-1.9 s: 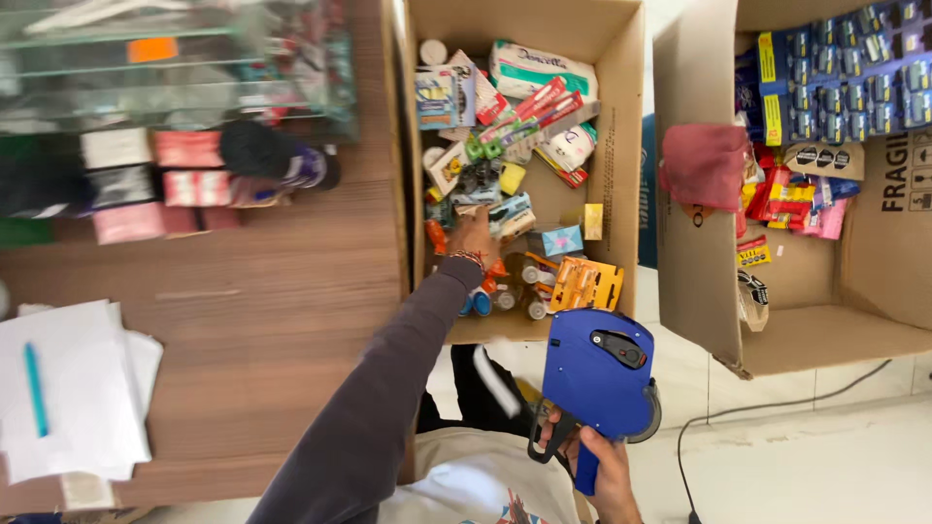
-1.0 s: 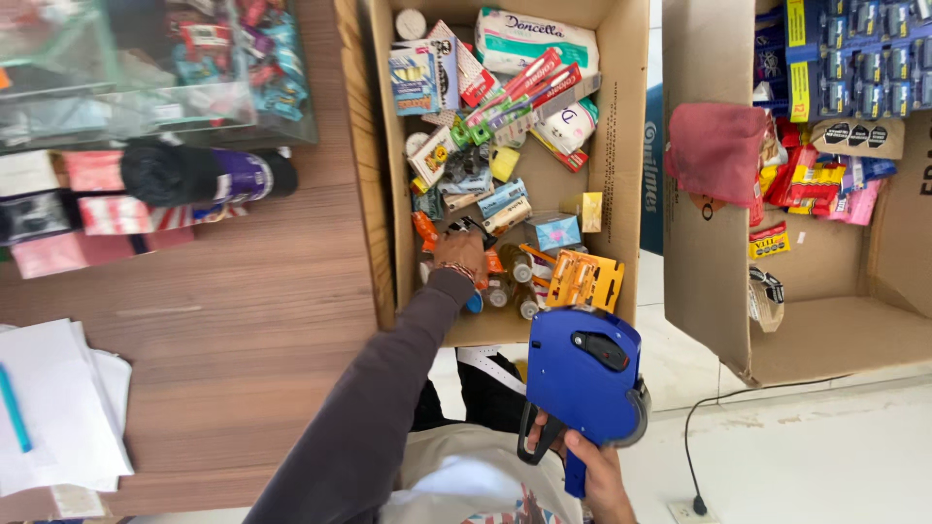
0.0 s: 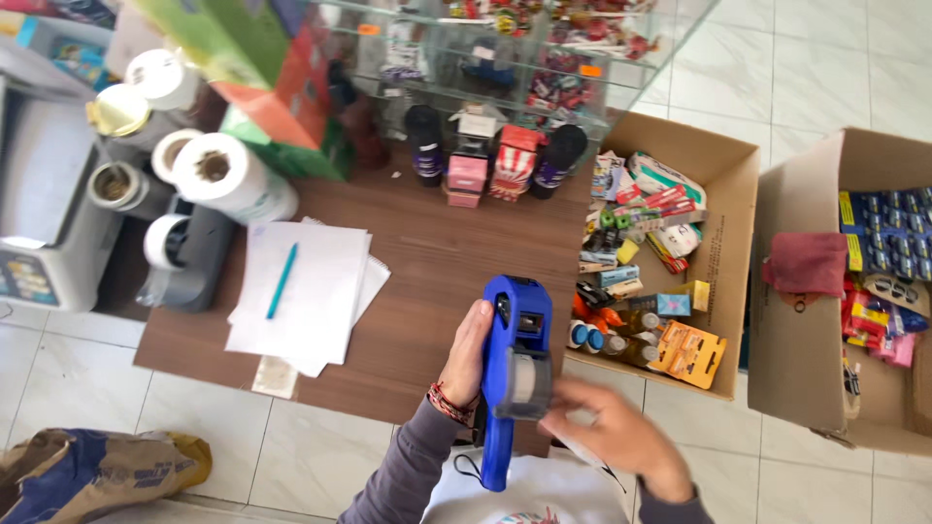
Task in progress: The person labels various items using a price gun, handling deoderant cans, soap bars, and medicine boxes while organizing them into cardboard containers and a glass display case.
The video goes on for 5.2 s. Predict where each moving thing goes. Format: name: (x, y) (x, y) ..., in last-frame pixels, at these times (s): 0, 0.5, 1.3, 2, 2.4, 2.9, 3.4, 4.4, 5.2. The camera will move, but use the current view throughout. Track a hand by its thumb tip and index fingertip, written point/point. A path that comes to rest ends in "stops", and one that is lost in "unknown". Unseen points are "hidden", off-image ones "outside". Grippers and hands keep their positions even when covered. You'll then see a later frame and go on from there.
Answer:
blue price gun: (515, 357) (482, 409) (479, 361) (468, 374) (463, 374) (465, 371) (468, 366) (461, 370) (494, 382)
left hand: (487, 305)/(496, 325) (454, 342)/(494, 333) (460, 305)/(484, 289) (447, 311)/(477, 284) (440, 309)/(470, 280) (442, 307)/(470, 279) (445, 308)/(474, 284) (441, 315)/(464, 286) (481, 325)/(516, 335)
right hand: (542, 424)/(526, 395) (518, 389)/(518, 370) (508, 337)/(512, 320) (493, 353)/(495, 339) (505, 349)/(506, 330) (501, 348)/(505, 327) (499, 342)/(504, 319) (489, 343)/(492, 327) (587, 305)/(588, 299)

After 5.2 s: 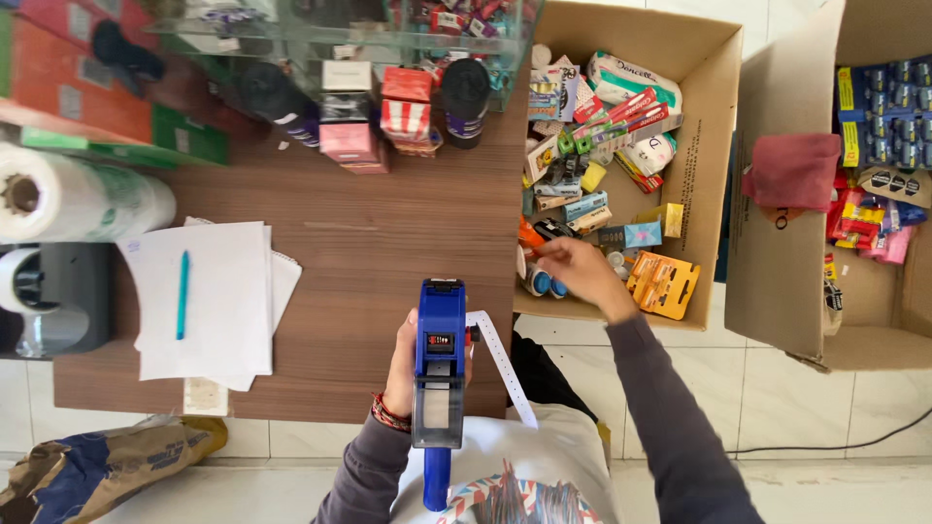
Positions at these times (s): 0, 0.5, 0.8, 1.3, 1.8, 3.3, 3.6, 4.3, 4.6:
blue price gun: (440, 370) (493, 362) (517, 354) (521, 350) (519, 355) (396, 468) (393, 460) (380, 462) (373, 457)
black and white Lux soap bar: (553, 230) (553, 230) (551, 213) (555, 217) (553, 219) (430, 362) stops
left hand: (418, 311)/(461, 313) (491, 305)/(514, 300) (531, 313)/(531, 294) (512, 300)/(531, 291) (502, 301)/(534, 296) (356, 398)/(403, 379) (349, 393)/(401, 376) (335, 391)/(387, 373) (331, 384)/(381, 369)
right hand: (538, 266)/(541, 254) (558, 250)/(548, 231) (544, 223)/(547, 213) (563, 217)/(559, 209) (561, 217)/(559, 209) (435, 452)/(437, 421) (438, 443)/(442, 409) (422, 451)/(418, 414) (408, 449)/(401, 426)

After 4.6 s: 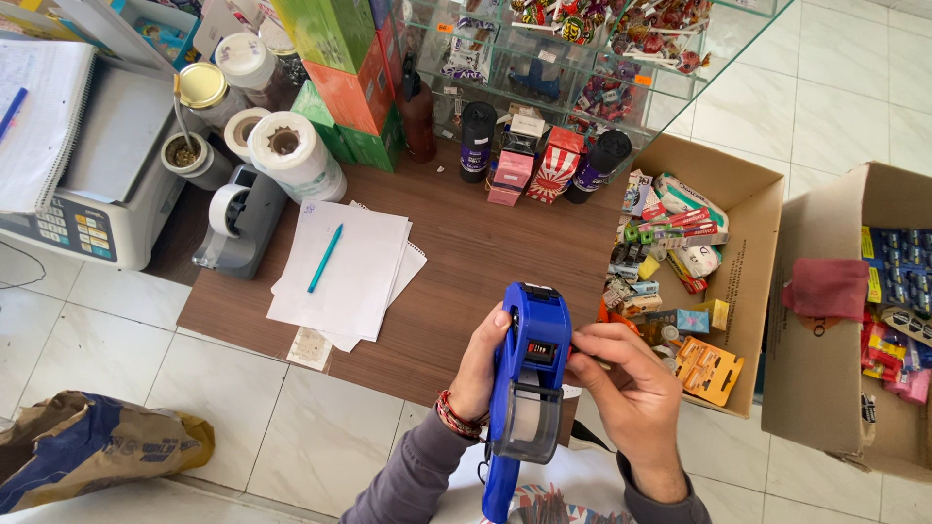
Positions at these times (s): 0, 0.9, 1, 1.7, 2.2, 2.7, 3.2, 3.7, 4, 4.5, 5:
blue price gun: (530, 376) (531, 366) (529, 366) (527, 364) (530, 365) (527, 365) (525, 364) (533, 331) (536, 309) (532, 307) (602, 352)
left hand: (505, 313)/(536, 317) (506, 307)/(537, 313) (505, 307)/(536, 311) (504, 304)/(533, 310) (506, 306)/(536, 311) (506, 306)/(538, 311) (503, 306)/(535, 311) (510, 277)/(540, 278) (515, 256)/(541, 263) (509, 257)/(528, 268) (580, 298)/(591, 287)
right hand: (574, 363)/(573, 343) (573, 350)/(576, 337) (574, 354)/(579, 331) (572, 349)/(568, 327) (572, 350)/(576, 336) (569, 351)/(573, 331) (567, 350)/(569, 339) (574, 315)/(575, 304) (575, 291)/(577, 271) (571, 297)/(569, 279) (579, 427)/(600, 364)

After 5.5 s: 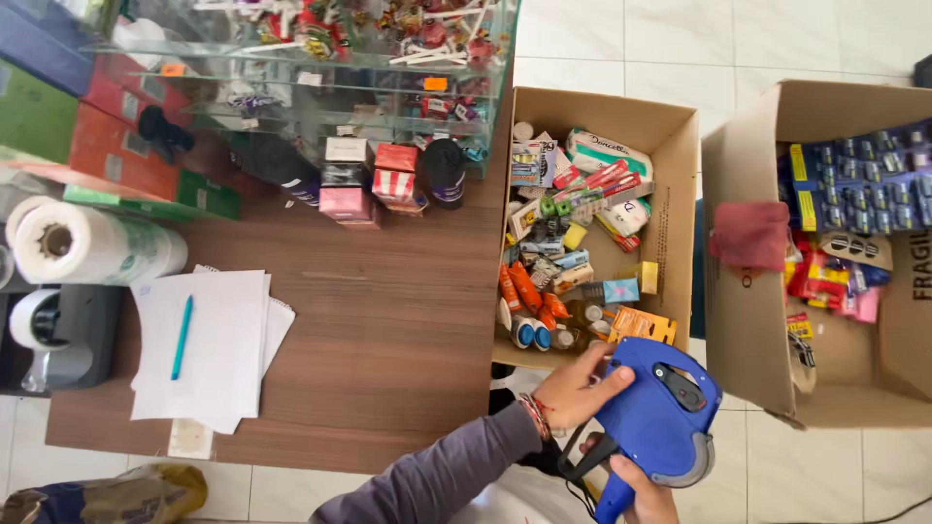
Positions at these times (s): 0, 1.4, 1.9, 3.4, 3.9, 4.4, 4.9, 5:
blue price gun: (655, 415) (650, 409) (639, 400) (494, 410) (489, 411) (471, 411) (452, 380) (445, 383)
black and white Lux soap bar: (543, 272) (552, 261) (572, 261) (364, 321) (356, 329) (356, 320) (330, 321) (328, 319)
left hand: (628, 372)/(621, 348) (556, 282)/(539, 257) (577, 282)/(551, 261) (387, 330)/(381, 299) (356, 319)/(362, 296) (355, 326)/(349, 303) (321, 323)/(331, 291) (314, 320)/(329, 290)
right hand: (613, 451)/(618, 421) (635, 434)/(608, 421) (618, 437)/(596, 418) (472, 475)/(460, 441) (464, 478)/(453, 444) (434, 472)/(432, 437) (416, 431)/(423, 443) (409, 439)/(414, 444)

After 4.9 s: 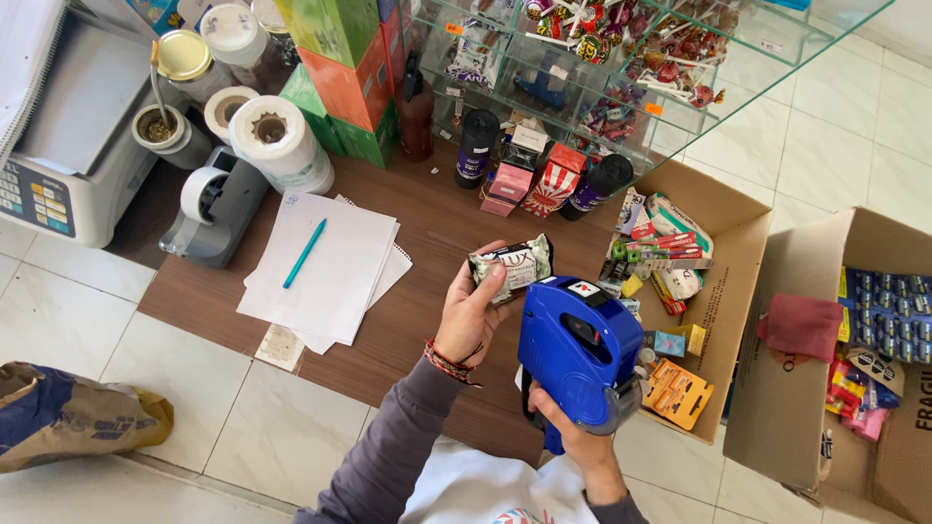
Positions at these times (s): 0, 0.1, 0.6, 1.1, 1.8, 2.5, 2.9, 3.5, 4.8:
blue price gun: (580, 354) (578, 353) (567, 342) (588, 369) (618, 390) (629, 397) (718, 444) (718, 442) (707, 416)
black and white Lux soap bar: (511, 266) (511, 265) (513, 265) (505, 270) (487, 248) (440, 197) stops
cream and orange Plusbelle soap bar: (628, 322) (628, 322) (628, 322) (628, 322) (628, 322) (628, 322) (628, 322) (621, 324) (635, 297)
left hand: (501, 267)/(505, 246) (496, 262)/(504, 244) (502, 265)/(507, 248) (523, 283)/(503, 250) (488, 251)/(477, 241) (476, 243)/(436, 211) (630, 325)/(640, 314) (599, 334)/(612, 326) (638, 302)/(625, 282)
right hand: (535, 389)/(534, 403) (534, 391)/(531, 400) (531, 385)/(531, 368) (551, 411)/(546, 396) (576, 425)/(567, 417) (589, 429)/(576, 421) (675, 459)/(659, 446) (690, 451)/(671, 445) (656, 438)/(639, 430)

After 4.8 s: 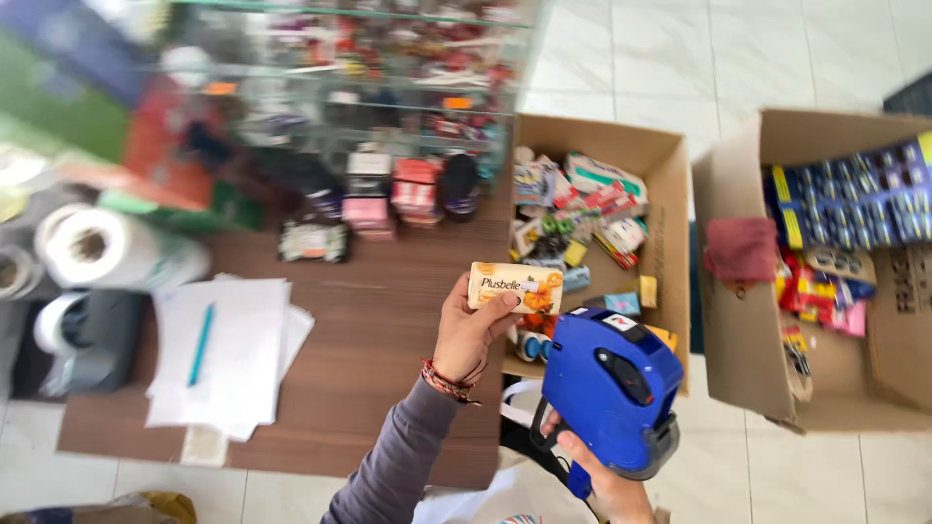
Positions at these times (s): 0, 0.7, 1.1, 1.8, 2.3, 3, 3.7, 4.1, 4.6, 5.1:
blue price gun: (612, 390) (483, 376) (483, 378) (499, 374) (518, 383) (604, 397) (673, 362) stops
cream and orange Plusbelle soap bar: (515, 288) (366, 307) (362, 314) (384, 291) (395, 271) (456, 273) (550, 288) (560, 299) stops
left hand: (513, 296)/(503, 275) (348, 322)/(352, 286) (363, 331)/(360, 304) (387, 296)/(371, 288) (401, 285)/(366, 280) (456, 291)/(433, 263) (551, 298)/(533, 284) (554, 305)/(551, 292) (537, 280)/(539, 268) (541, 293)/(528, 270)
right hand: (563, 431)/(552, 424) (446, 437)/(443, 416) (447, 436)/(443, 413) (464, 427)/(460, 411) (486, 433)/(477, 428) (565, 435)/(555, 425) (640, 385)/(631, 375) stops

